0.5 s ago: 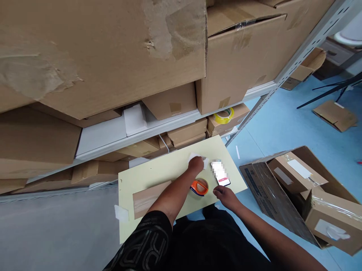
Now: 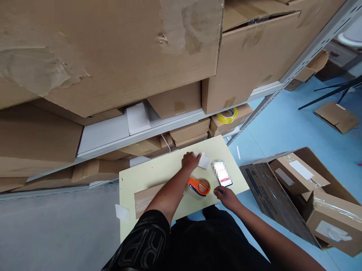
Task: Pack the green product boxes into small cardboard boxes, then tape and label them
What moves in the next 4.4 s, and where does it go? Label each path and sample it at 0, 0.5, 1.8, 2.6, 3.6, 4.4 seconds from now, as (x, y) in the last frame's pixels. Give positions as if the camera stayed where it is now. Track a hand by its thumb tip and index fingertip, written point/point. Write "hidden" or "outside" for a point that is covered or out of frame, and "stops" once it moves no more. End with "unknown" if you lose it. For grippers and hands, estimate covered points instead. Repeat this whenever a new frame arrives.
white label sheet: (203, 161) hidden (204, 161) (218, 166) (220, 184) (129, 238)
right hand: (215, 191)/(214, 194) (215, 189)/(213, 192) (217, 178)/(216, 181) (223, 167)/(225, 170) (224, 186)/(224, 192) (146, 249)/(153, 226)

